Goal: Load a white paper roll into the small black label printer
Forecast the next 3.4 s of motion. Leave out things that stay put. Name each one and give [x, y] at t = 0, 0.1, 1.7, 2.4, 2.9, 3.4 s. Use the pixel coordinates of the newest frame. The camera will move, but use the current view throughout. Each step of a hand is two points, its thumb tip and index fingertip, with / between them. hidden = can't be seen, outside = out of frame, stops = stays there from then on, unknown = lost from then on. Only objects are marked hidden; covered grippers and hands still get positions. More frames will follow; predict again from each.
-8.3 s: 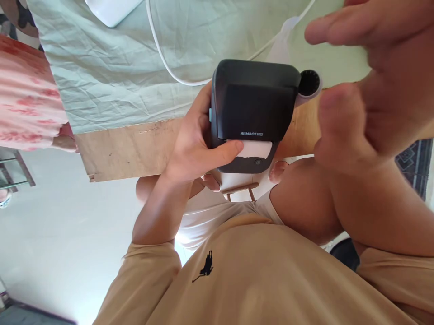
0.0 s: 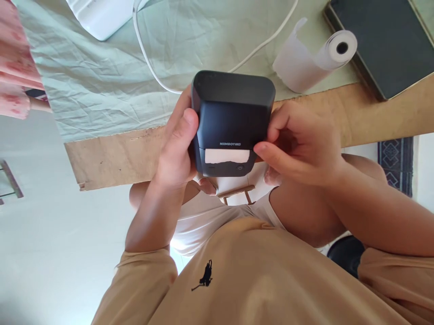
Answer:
small black label printer: [231, 123] [232, 122] hidden [228, 114] stops
thin white paper roll with wide black core: hidden hidden [249, 132] hidden [292, 108] [286, 105]
right hand: [251, 150]/[271, 149] [250, 145]/[273, 144] [264, 124]/[269, 124] unknown

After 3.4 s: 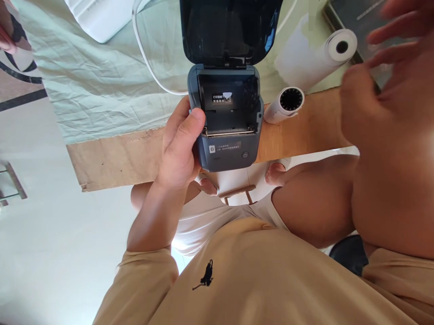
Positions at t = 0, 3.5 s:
right hand: [340, 85]/[363, 13] [245, 138]/[252, 79]

